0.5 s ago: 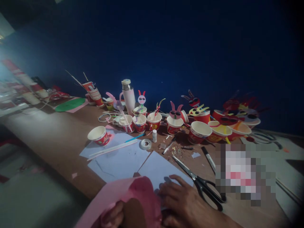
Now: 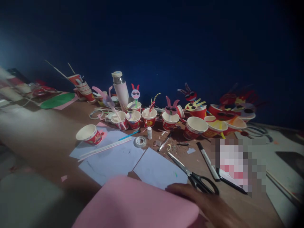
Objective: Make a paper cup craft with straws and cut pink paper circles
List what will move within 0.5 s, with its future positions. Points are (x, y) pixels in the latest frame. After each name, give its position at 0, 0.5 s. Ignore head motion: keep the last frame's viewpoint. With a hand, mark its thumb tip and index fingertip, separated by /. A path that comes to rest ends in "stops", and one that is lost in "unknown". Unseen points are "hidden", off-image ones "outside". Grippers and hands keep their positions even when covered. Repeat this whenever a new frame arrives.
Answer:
large pink paper sheet: (135, 206) (152, 185)
right hand: (185, 216)/(169, 190) (177, 172)/(188, 177)

